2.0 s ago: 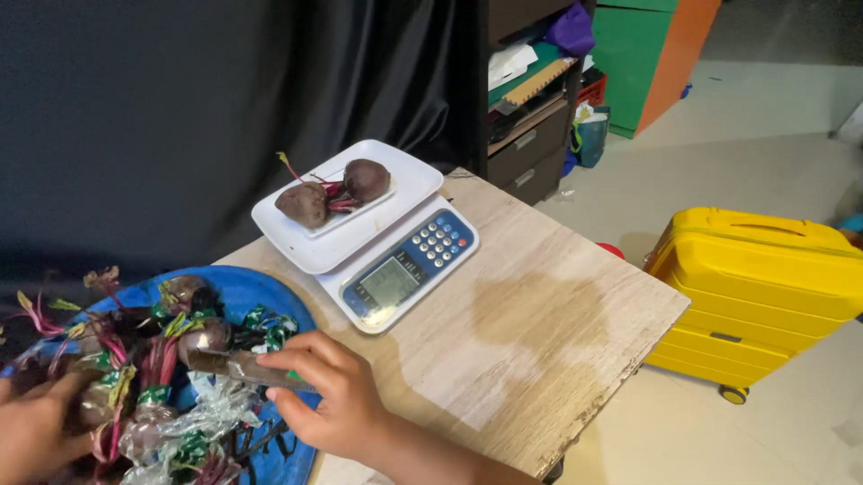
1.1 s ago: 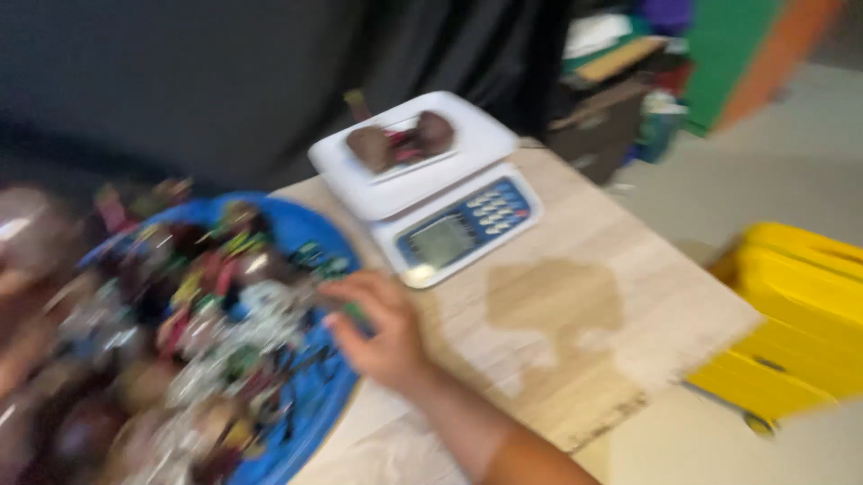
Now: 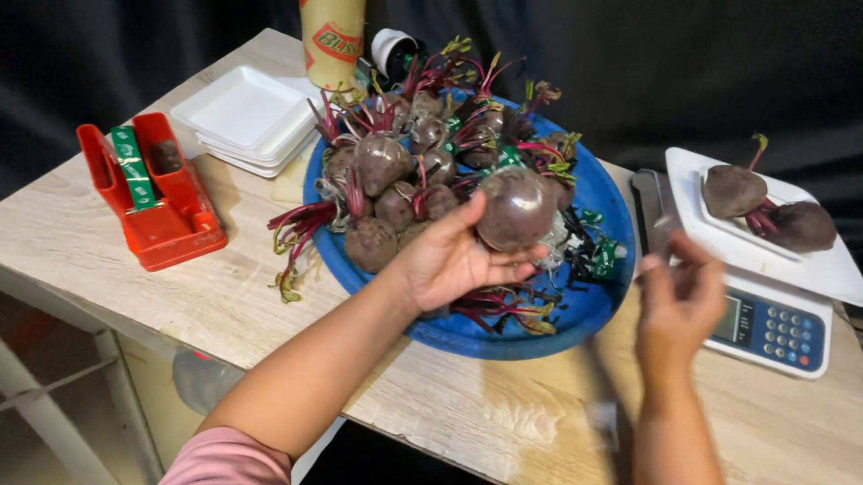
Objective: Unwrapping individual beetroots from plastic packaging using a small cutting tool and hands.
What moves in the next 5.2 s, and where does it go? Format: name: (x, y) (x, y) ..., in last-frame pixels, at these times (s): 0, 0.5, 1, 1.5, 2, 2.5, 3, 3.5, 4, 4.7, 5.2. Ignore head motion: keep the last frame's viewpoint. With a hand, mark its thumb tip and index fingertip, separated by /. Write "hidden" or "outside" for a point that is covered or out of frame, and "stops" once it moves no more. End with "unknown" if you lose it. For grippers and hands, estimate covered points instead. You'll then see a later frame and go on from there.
plastic-wrapped beetroot: (515, 209) (506, 220) (503, 220) (501, 218) (500, 222) (495, 220) (495, 220) (499, 213) (510, 212) (523, 207) (506, 209)
utility knife with green slider: (663, 249) (636, 194) (642, 197) (634, 204) (627, 207) (621, 213) (632, 215) (637, 205) (580, 225) (591, 226) (577, 228)
green tape tie: hidden (531, 190) (521, 188) (525, 194) (531, 204) (530, 206) (529, 204) (519, 186) (525, 176) (540, 164) (519, 168)
left hand: (479, 195)/(529, 203) (532, 254)/(498, 185) (526, 251)/(497, 195) (528, 247)/(486, 185) (529, 251)/(494, 191) (525, 251)/(492, 188) (525, 249)/(490, 188) (496, 229)/(481, 180) (515, 232)/(490, 195) (500, 209)/(518, 195) (517, 236)/(489, 178)
right hand: (649, 259)/(674, 238) (637, 210)/(655, 181) (635, 214)/(654, 190) (638, 216)/(644, 192) (627, 224)/(631, 203) (622, 239)/(629, 212) (628, 236)/(641, 209) (630, 218)/(647, 194) (532, 234)/(563, 200) (563, 235)/(569, 191) (559, 234)/(555, 192)

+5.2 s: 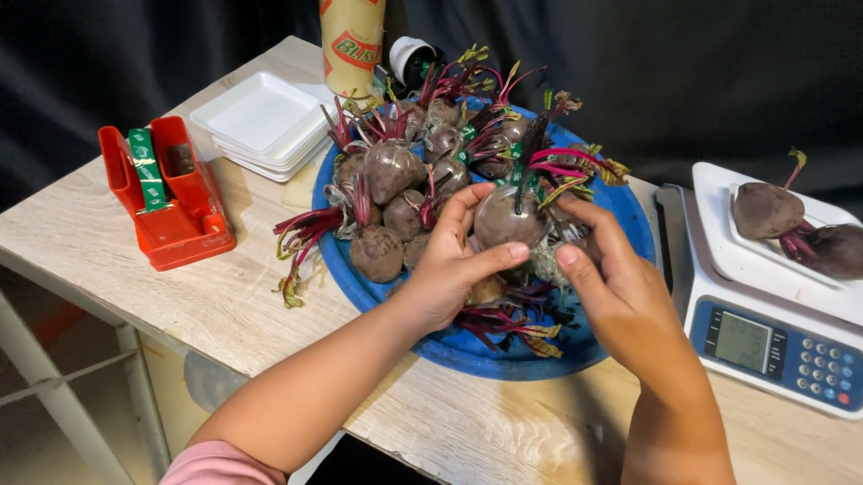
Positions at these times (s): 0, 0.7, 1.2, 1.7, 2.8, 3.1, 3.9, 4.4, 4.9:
plastic-wrapped beetroot: (510, 222) (504, 224) (506, 229) (471, 228) (515, 284) (535, 285) (503, 238) (472, 218) (487, 216)
utility knife with green slider: (583, 245) (564, 276) (574, 289) hidden (665, 291) (694, 240) (578, 265) (652, 223) (666, 233)
green tape tie: (525, 181) (515, 187) (513, 193) (475, 189) (551, 248) (571, 254) (534, 206) (609, 219) (614, 235)
left hand: (519, 252)/(494, 190) (529, 262)/(483, 194) (534, 264)/(486, 192) (481, 256)/(458, 191) (528, 326)/(540, 257) (539, 312)/(558, 255) (526, 266)/(512, 203) (446, 175)/(484, 204) (457, 179)/(522, 200)
right hand: (562, 251)/(562, 207) (555, 250)/(544, 204) (557, 249)/(543, 198) (537, 236)/(535, 193) (638, 251)/(622, 200) (640, 238)/(654, 201) (580, 258)/(569, 258) (616, 215)/(625, 214) (641, 236)/(637, 220)

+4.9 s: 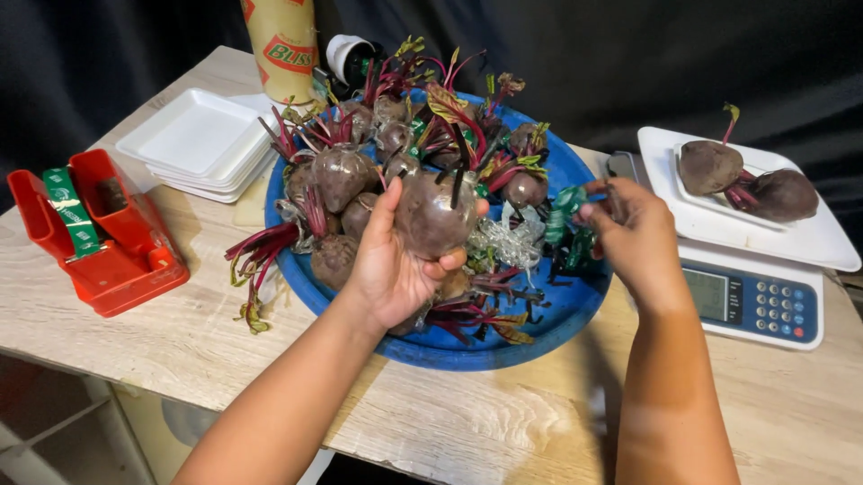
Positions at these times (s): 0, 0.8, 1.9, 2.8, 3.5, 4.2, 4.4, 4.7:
plastic-wrapped beetroot: (436, 214) (458, 226) (446, 267) (490, 259) (514, 289) (437, 215) (450, 224) (462, 237)
utility knife with green slider: (615, 205) (582, 218) (542, 239) (594, 245) (659, 212) (598, 218) (582, 224) (546, 228)
green tape tie: (566, 213) (562, 246) hidden hidden hidden hidden hidden hidden
left hand: (399, 181)/(469, 192) (416, 187)/(476, 208) (441, 235)/(496, 256) (497, 285)/(499, 229) (493, 296)/(546, 266) (400, 185)/(476, 213) (417, 195)/(482, 211) (439, 216)/(480, 213)
right hand: (592, 211)/(586, 196) (576, 232)/(562, 212) (487, 247)/(494, 232) (583, 226)/(573, 212) (607, 207)/(610, 204) (579, 229)/(569, 191) (539, 232)/(548, 198) (515, 236)/(521, 229)

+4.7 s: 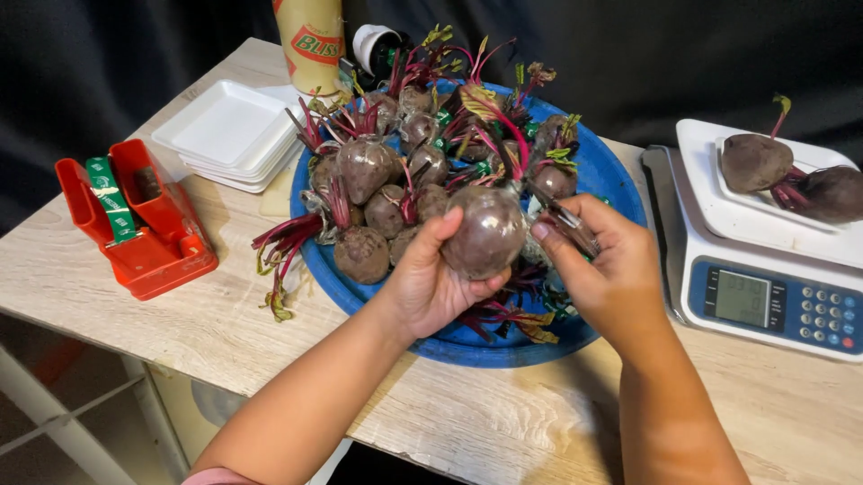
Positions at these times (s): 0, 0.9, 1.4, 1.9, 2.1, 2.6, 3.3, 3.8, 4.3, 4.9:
plastic-wrapped beetroot: (483, 232) (474, 224) (483, 227) (478, 229) (472, 229) (467, 229) (471, 225) (502, 238) (622, 435) (506, 208)
utility knife with green slider: (570, 225) (590, 224) (588, 229) (587, 229) (586, 238) (593, 230) (586, 234) (659, 248) (714, 285) (606, 278)
left hand: (460, 210)/(502, 208) (446, 199)/(503, 210) (459, 212)/(482, 206) (450, 205)/(497, 212) (447, 200)/(497, 215) (445, 198)/(504, 222) (446, 195)/(484, 205) (505, 256)/(505, 205) (617, 469)/(640, 403) (530, 242)/(491, 175)
right hand: (538, 232)/(544, 226) (575, 233)/(576, 229) (573, 236)/(569, 232) (571, 237)/(569, 229) (568, 243)/(567, 233) (571, 236)/(572, 225) (575, 246)/(574, 225) (687, 235)/(676, 217) (770, 257)/(703, 258) (609, 285)/(603, 263)

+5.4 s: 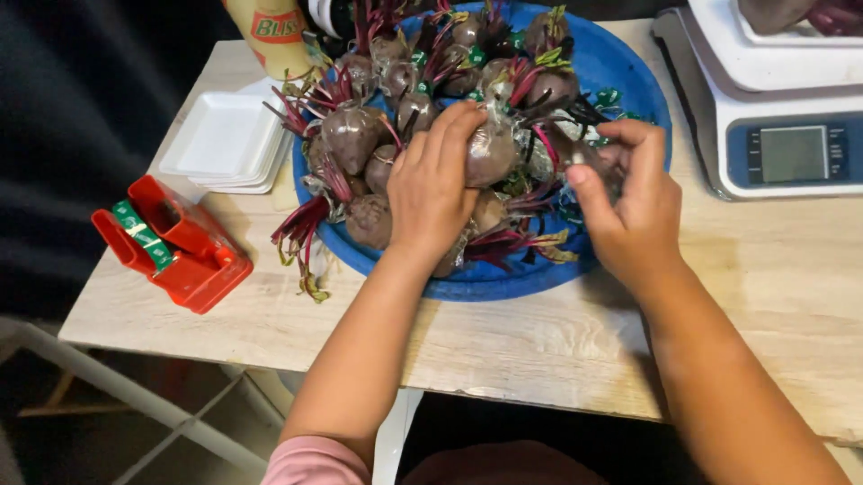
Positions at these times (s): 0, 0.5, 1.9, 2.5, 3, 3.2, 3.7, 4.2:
plastic-wrapped beetroot: (483, 148) (499, 163) (518, 202) (453, 140) (463, 139) (453, 140) (482, 159) (515, 174)
utility knife with green slider: (589, 162) (567, 195) (630, 157) (559, 206) (542, 244) (541, 229) (559, 199) (601, 202)
left hand: (468, 175)/(480, 115) (488, 175)/(503, 125) (538, 244)/(525, 161) (490, 158)/(434, 107) (437, 130)/(443, 103) (467, 142)/(431, 106) (518, 180)/(468, 119) (532, 195)/(501, 132)
right hand: (589, 166)/(615, 133) (558, 203)/(568, 158) (623, 162)/(615, 117) (561, 220)/(542, 183) (530, 244)/(507, 211) (538, 244)/(517, 207) (547, 220)/(560, 183) (558, 190)/(558, 181)

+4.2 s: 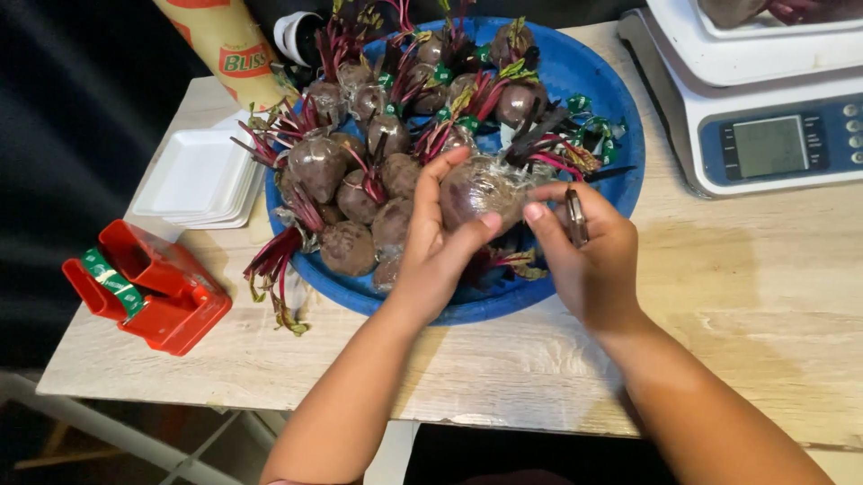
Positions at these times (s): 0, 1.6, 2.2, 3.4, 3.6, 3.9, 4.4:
plastic-wrapped beetroot: (481, 195) (395, 161) (412, 160) (433, 169) (419, 170) (420, 170) (412, 172)
utility knife with green slider: (576, 216) hidden hidden (502, 167) (503, 166) (513, 170) (497, 152)
left hand: (499, 217)/(465, 153) (362, 155)/(394, 135) (403, 162)/(421, 144) (448, 177)/(414, 135) (431, 168)/(406, 137) (447, 177)/(400, 142) (428, 171)/(397, 139)

